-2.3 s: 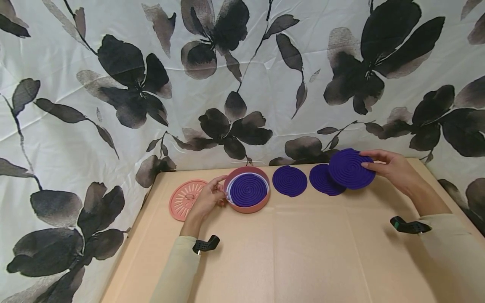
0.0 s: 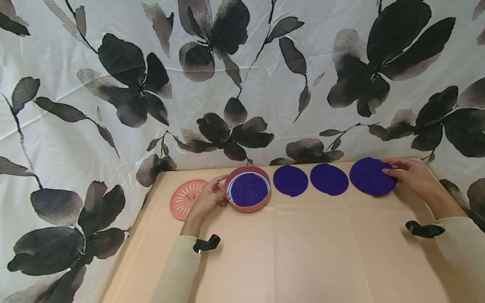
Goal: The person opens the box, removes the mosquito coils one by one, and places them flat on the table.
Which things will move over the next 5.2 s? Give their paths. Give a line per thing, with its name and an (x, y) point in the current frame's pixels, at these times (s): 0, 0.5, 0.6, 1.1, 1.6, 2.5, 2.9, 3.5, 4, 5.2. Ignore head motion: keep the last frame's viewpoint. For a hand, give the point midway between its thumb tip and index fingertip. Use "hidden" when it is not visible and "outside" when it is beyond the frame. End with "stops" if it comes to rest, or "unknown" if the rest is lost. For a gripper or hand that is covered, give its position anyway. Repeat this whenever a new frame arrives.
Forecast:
right hand: (384, 166) (387, 170) (387, 170) (387, 172) (389, 172) (378, 165) (368, 166) (353, 168) (337, 164) (307, 168)

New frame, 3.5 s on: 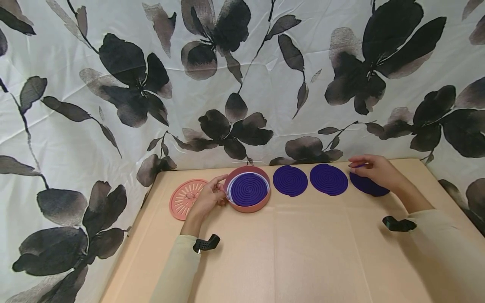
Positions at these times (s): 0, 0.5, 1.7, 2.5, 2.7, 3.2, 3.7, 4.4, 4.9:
right hand: (352, 166) (336, 162) (306, 167) (288, 172) (283, 173) (272, 174) (262, 177) (251, 179) (247, 181)

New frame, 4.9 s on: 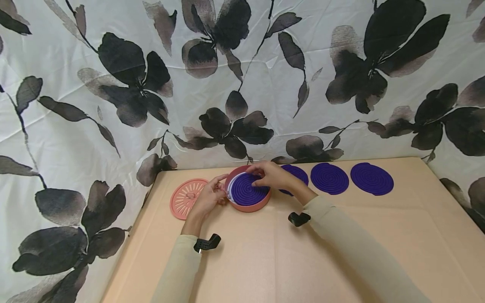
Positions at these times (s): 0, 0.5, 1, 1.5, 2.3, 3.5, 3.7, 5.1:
purple mosquito coil: (249, 189) (249, 188) (249, 188) (248, 187) (247, 185) (253, 181) (257, 182) (280, 186)
right hand: (248, 179) (246, 181) (245, 179) (248, 175) (251, 182) (259, 175) (263, 176) (287, 180)

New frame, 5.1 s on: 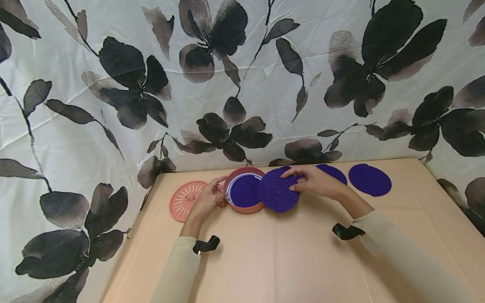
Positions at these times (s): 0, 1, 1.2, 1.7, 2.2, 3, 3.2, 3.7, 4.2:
purple mosquito coil: (279, 190) (289, 198) (290, 200) (292, 204) (294, 208) (294, 211) (295, 213) (294, 223) (294, 221)
right hand: (285, 184) (295, 190) (296, 191) (297, 193) (298, 196) (300, 198) (300, 200) (302, 208) (302, 205)

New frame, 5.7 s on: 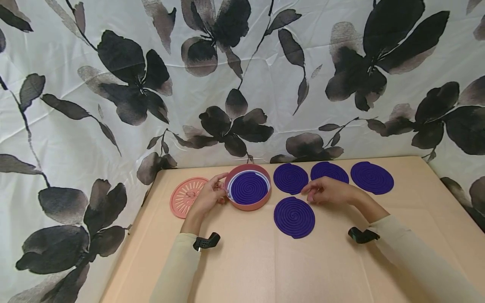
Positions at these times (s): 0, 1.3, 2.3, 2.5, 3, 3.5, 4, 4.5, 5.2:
right hand: (307, 198) (274, 176) (254, 175) (253, 175) (250, 175) (249, 176) (250, 173) (254, 169) (255, 178)

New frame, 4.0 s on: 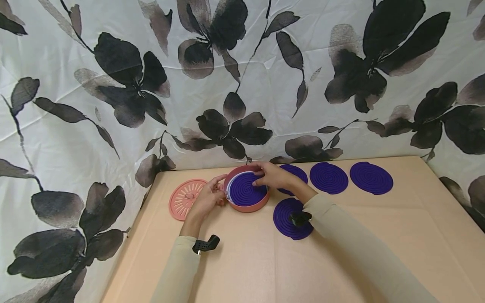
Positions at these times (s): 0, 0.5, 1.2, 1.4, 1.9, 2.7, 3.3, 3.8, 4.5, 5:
purple mosquito coil: (248, 189) (248, 188) (247, 187) (247, 187) (247, 187) (248, 186) (255, 184) (265, 186) (277, 192) (287, 194)
right hand: (250, 175) (253, 171) (254, 180) (255, 182) (252, 185) (256, 181) (264, 178) (273, 179) (285, 184) (296, 185)

